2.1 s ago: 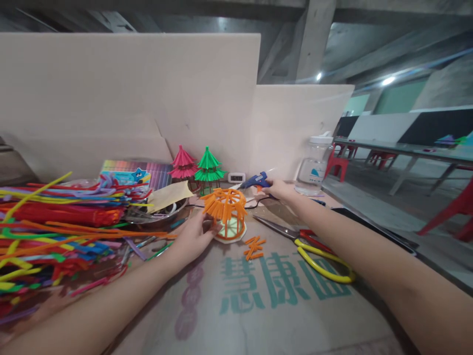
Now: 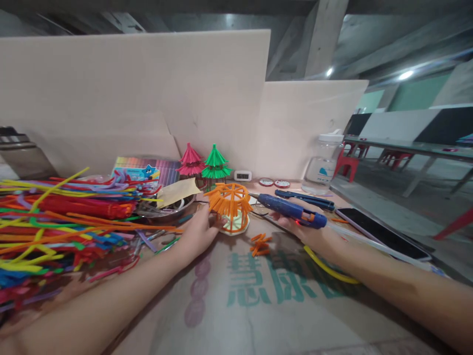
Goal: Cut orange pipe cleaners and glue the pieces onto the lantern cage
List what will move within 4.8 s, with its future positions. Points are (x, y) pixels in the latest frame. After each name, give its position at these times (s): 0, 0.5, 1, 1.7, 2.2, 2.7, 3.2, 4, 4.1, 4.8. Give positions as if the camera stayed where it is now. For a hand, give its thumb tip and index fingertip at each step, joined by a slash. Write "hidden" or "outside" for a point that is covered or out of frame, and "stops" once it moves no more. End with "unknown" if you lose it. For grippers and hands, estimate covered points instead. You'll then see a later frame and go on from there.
blue hot glue gun: (288, 209) (283, 227) (282, 229) (282, 228) (282, 227) (284, 225) (283, 225) (280, 230) (286, 211) (262, 185)
right hand: (275, 219)/(278, 219) (269, 236)/(272, 223) (267, 237)/(272, 224) (267, 237)/(271, 223) (267, 236)/(269, 219) (268, 235)/(268, 219) (270, 233)/(267, 218) (269, 235)/(270, 222) (274, 218)/(275, 212) (262, 197)/(266, 194)

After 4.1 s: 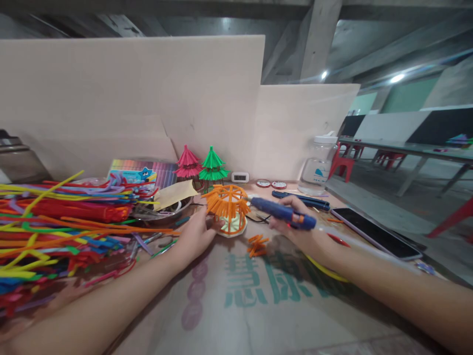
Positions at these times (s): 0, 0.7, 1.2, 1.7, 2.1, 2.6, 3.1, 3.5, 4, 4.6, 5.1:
blue hot glue gun: (282, 212) (259, 187) stops
right hand: (271, 219)/(272, 214) (259, 198)/(263, 196) (269, 223)/(268, 225) (255, 214)/(254, 215) (253, 201)/(249, 205) (252, 206)/(253, 212) (276, 175)/(279, 192) (275, 187)/(282, 190) (267, 200)/(259, 189) (258, 209)/(262, 213) (315, 162)/(323, 191)

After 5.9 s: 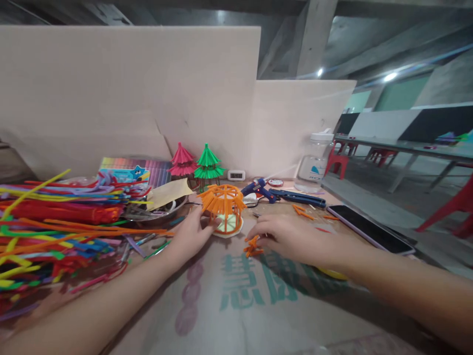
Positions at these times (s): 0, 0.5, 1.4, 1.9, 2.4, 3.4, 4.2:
short orange pipe cleaner piece: hidden (258, 253) (258, 253) (262, 276) hidden hidden (241, 264)
right hand: (259, 240)/(247, 243) (259, 232)/(258, 239) (258, 234)/(258, 242) (261, 250)/(271, 263) (270, 239)/(274, 253) (250, 236)/(242, 228) (250, 263)/(247, 266)

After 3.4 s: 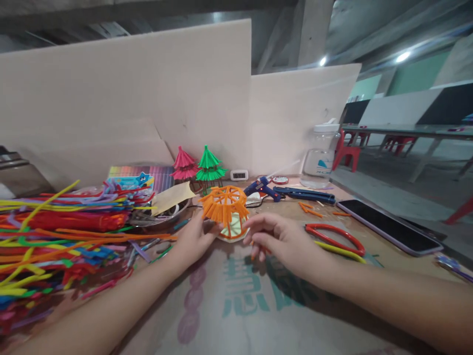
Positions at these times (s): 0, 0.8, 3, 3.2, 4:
orange pipe cleaner lantern cage: (226, 211) (227, 211) (233, 215) stops
short orange pipe cleaner piece: hidden (244, 268) (252, 216) stops
right hand: (252, 239)/(243, 231) (252, 267)/(249, 271) (248, 238)/(247, 212) (248, 235)/(245, 213) (247, 241)/(250, 216)

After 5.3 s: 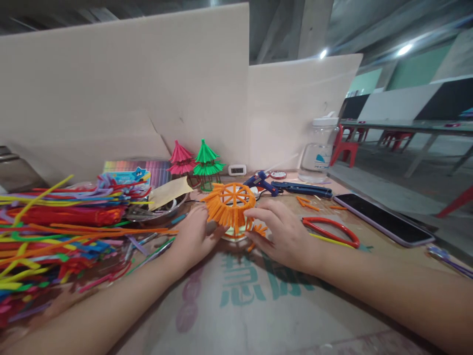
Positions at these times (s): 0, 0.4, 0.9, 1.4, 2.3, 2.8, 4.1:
orange pipe cleaner lantern cage: (231, 209) (231, 210) (230, 209) (230, 210) (221, 201) (218, 202) (222, 201)
blue hot glue gun: (258, 179) (258, 179) (258, 179) (256, 179) (276, 222) (271, 226) (271, 224)
left hand: (224, 224)/(221, 214) (224, 225)/(223, 213) (226, 223)/(225, 218) (226, 221)/(222, 219) (215, 217)/(217, 201) (215, 215)/(215, 200) (215, 219)/(214, 197)
right hand: (250, 232)/(245, 216) (252, 229)/(244, 213) (271, 186)/(275, 188) (261, 191)/(263, 187) (267, 229)/(272, 224) (264, 235)/(271, 229) (265, 233)/(273, 229)

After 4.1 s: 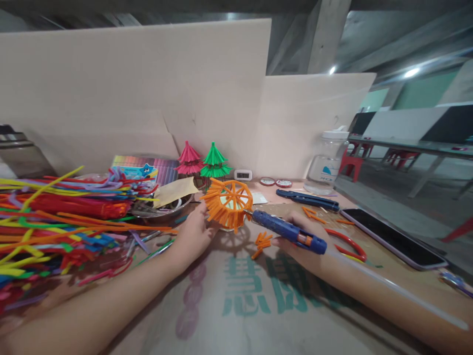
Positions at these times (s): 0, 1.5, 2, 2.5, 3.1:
right hand: (272, 240)/(280, 237) (269, 241)/(281, 235) (271, 241)/(274, 227) stops

